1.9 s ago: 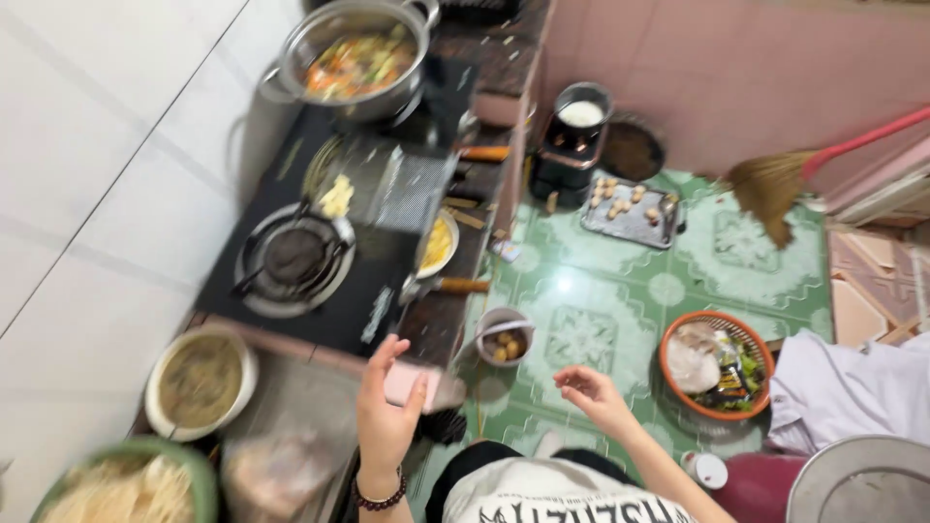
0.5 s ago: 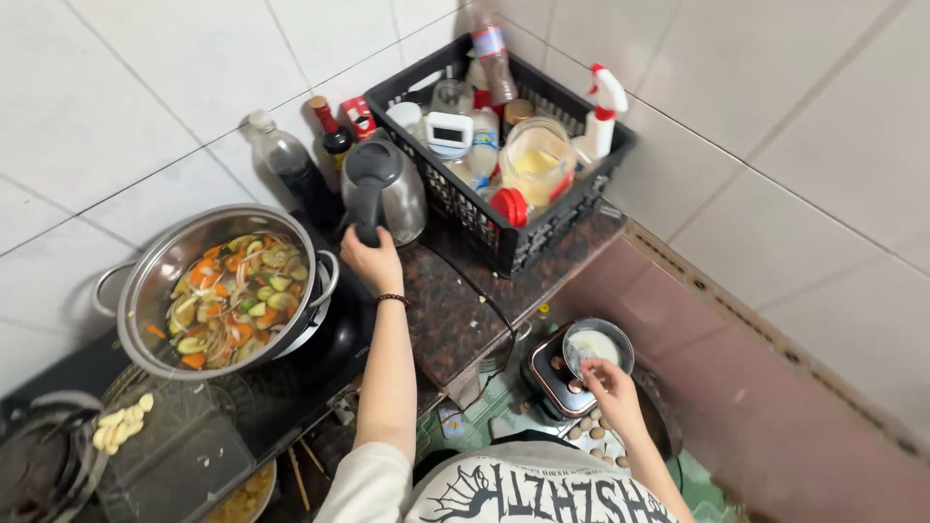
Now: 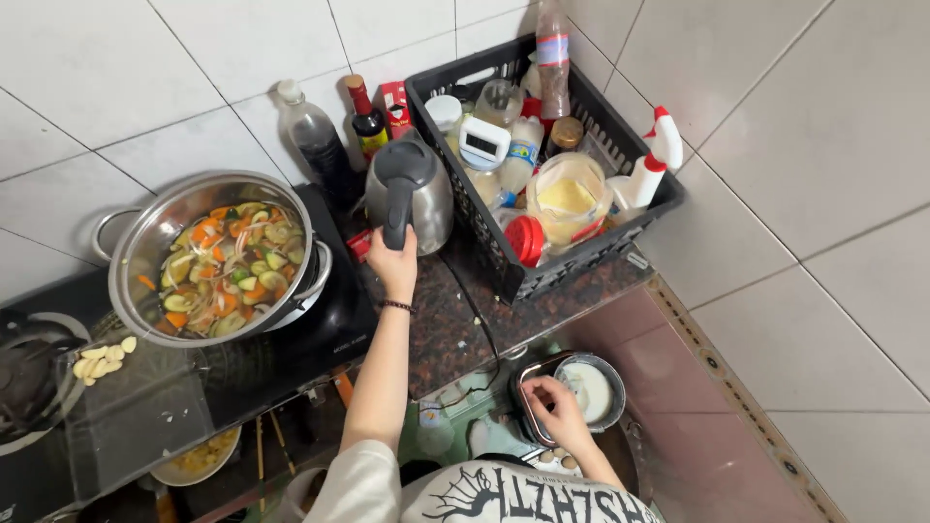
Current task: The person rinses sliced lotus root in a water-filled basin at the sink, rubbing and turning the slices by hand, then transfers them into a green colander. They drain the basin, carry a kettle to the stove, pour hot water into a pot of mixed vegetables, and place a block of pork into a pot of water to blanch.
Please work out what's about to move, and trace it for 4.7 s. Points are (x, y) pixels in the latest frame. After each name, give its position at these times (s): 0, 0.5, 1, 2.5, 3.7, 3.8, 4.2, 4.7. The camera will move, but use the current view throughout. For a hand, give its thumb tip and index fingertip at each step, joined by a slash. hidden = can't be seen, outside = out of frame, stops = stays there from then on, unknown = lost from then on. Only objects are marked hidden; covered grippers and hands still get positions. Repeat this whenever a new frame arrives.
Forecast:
steel electric kettle with black handle: (408, 193) (450, 254) outside outside outside outside outside outside
left hand: (408, 223)/(395, 222) (435, 320)/(412, 320) outside outside outside outside outside outside
right hand: (531, 391)/(528, 383) (525, 336)/(529, 301) outside/(370, 502) outside outside outside outside outside

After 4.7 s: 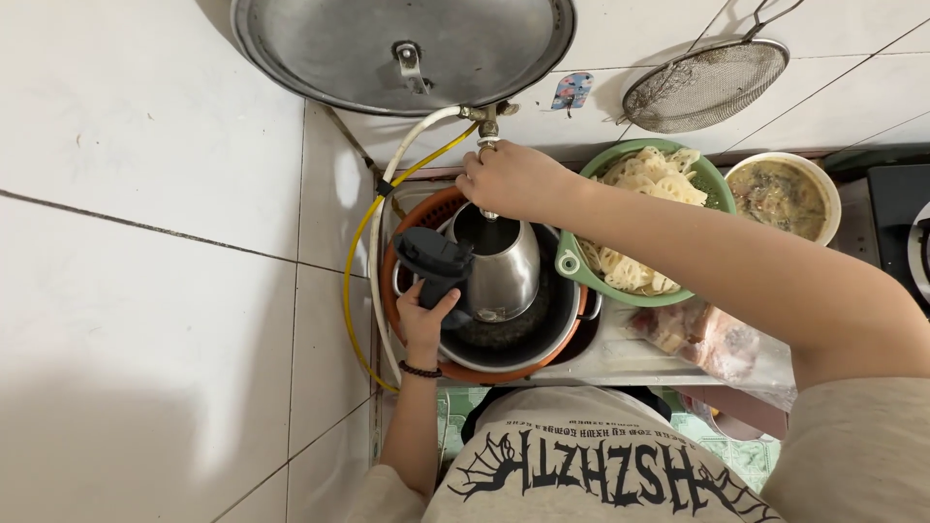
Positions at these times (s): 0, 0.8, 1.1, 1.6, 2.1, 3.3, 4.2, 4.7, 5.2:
steel electric kettle with black handle: (488, 266) (481, 264) (481, 264) (480, 263) (478, 263) (501, 296) outside outside outside
white tap with dial knob: (487, 169) (484, 162) (485, 162) (479, 161) (479, 157) (585, 176) hidden hidden hidden
left hand: (453, 289)/(448, 283) (452, 291)/(446, 282) (454, 292)/(446, 281) (453, 292)/(447, 281) (455, 292)/(447, 280) (433, 356)/(417, 330) outside outside outside
right hand: (492, 192)/(478, 178) (494, 188)/(463, 183) (497, 188)/(471, 183) (491, 186)/(468, 183) (500, 183)/(469, 177) (578, 304)/(584, 245) outside outside outside

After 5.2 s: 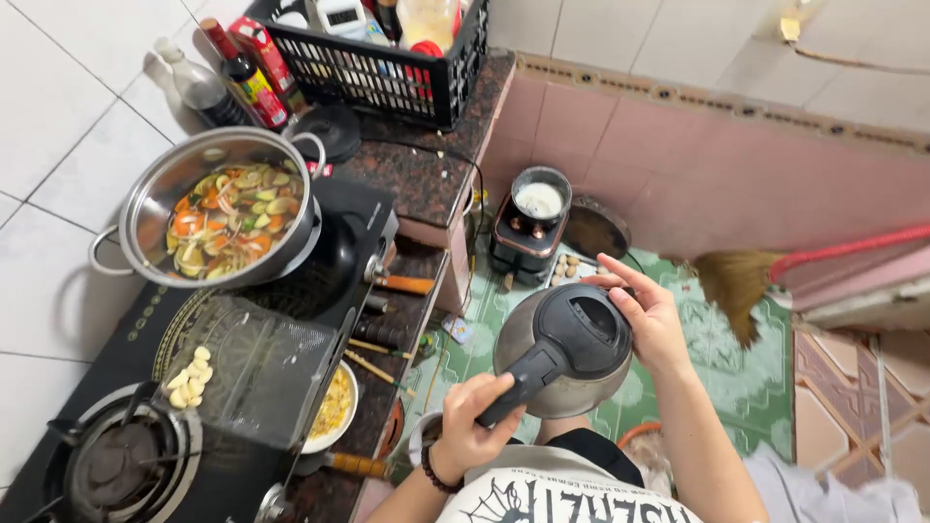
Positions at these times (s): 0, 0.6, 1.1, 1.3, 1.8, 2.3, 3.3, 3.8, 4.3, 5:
steel electric kettle with black handle: (564, 350) (584, 203) (510, 115) (435, 78) (390, 54) (398, 54) (406, 49) (407, 50) (398, 72) (389, 76)
left hand: (520, 406)/(501, 368) (570, 259)/(556, 226) (501, 184)/(447, 159) (450, 143)/(395, 130) (408, 97)/(371, 90) (417, 108)/(372, 96) (444, 92)/(399, 88) (451, 88)/(399, 93) (455, 103)/(408, 93) (456, 99)/(410, 87)
right hand: (613, 290)/(602, 257) (577, 156)/(556, 148) (519, 59)/(492, 53) (539, 102)/(523, 82) (566, 185)/(552, 179) (500, 179)/(489, 175) (463, 172)/(463, 171) (471, 161)/(472, 163) (392, 85)/(371, 36) (391, 74)/(371, 38)

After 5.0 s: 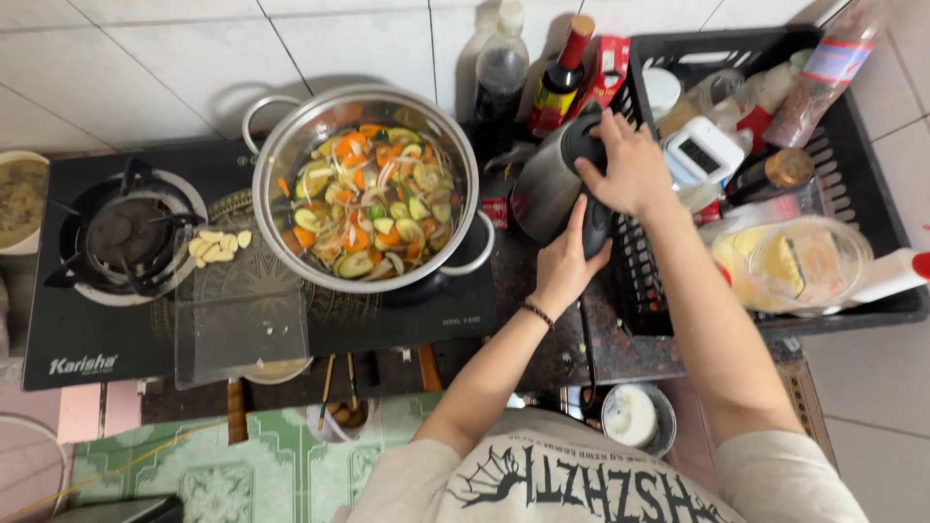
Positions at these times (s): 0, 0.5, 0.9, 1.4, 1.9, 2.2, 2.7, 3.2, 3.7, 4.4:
large gray aluminum pot: hidden hidden hidden hidden (7, 240) (7, 240) (7, 240) (7, 240) (7, 240) (1, 313)
left hand: (608, 242)/(579, 194) (618, 303)/(623, 252) (477, 441)/(456, 406) outside outside outside outside outside outside outside
right hand: (579, 163)/(604, 113) (665, 210)/(687, 171) (526, 356)/(528, 344) outside outside outside outside outside outside outside

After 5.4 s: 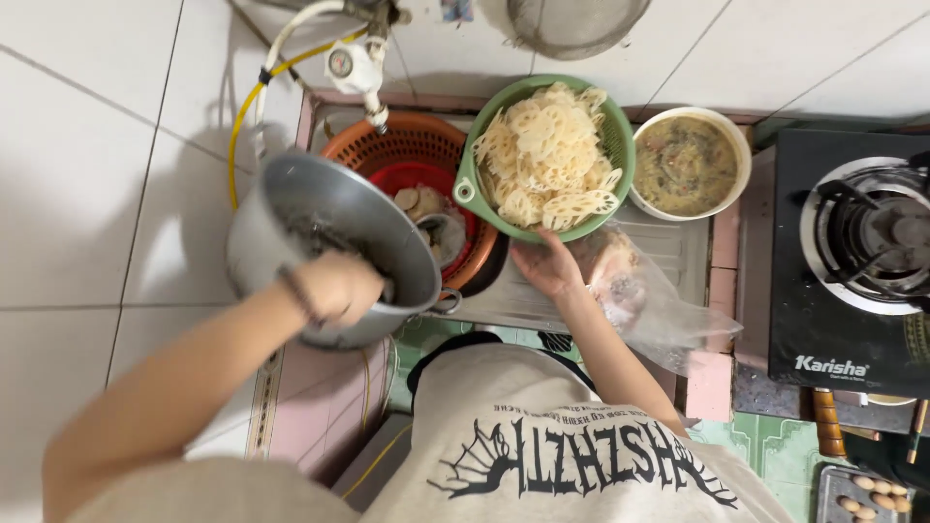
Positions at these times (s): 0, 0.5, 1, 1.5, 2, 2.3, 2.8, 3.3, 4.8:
large gray aluminum pot: (337, 247) (490, 206) (877, 157) (903, 178) outside stops
green colander of lotus root slices: (548, 157) (564, 141) stops
block of frozen pork: (610, 276) (610, 276) (610, 276) (610, 276) (610, 276) (656, 276) (650, 271) (662, 273) (659, 300)
clear plastic bag: (642, 295) (642, 295) (642, 295) (642, 295) (642, 295) (692, 296) (676, 283) (682, 287) (682, 309)
left hand: (339, 308)/(348, 305) (525, 365)/(563, 352) outside outside (617, 283)/(607, 277) (575, 256)/(562, 245) (593, 260)/(565, 234) (604, 259)/(570, 239) (596, 300)/(590, 273)
right hand: (543, 228)/(535, 226) (782, 372)/(722, 326) (876, 511)/(847, 465) (862, 467)/(839, 434) (718, 340)/(703, 327) (664, 315)/(662, 298) (648, 292)/(650, 285) (660, 284)/(662, 269) (674, 305)/(654, 291)

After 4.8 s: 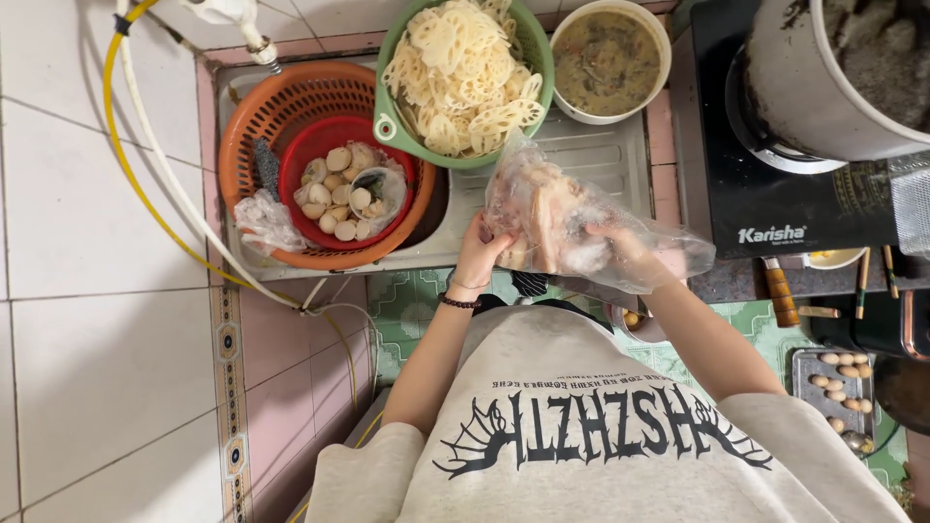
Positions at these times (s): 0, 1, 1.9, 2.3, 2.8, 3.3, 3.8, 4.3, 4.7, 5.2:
block of frozen pork: (545, 221) (347, 179) (245, 132) (252, 130) (307, 146) (360, 140) (410, 134) outside outside (899, 70)
clear plastic bag: (578, 227) (367, 172) (326, 149) (319, 144) (328, 152) (302, 111) (312, 74) stops
left hand: (508, 234)/(502, 207) (311, 153)/(319, 162) (272, 93)/(278, 105) (247, 83)/(251, 96) (238, 82)/(243, 89) (220, 107)/(208, 91) (267, 167)/(251, 150) (316, 171)/(304, 160) unknown
right hand: (586, 225)/(572, 215) (359, 173)/(360, 148) (266, 152)/(284, 126) (270, 152)/(295, 126) (327, 167)/(351, 148) (405, 151)/(415, 139) (470, 138)/(463, 132) outside outside outside/(910, 92)

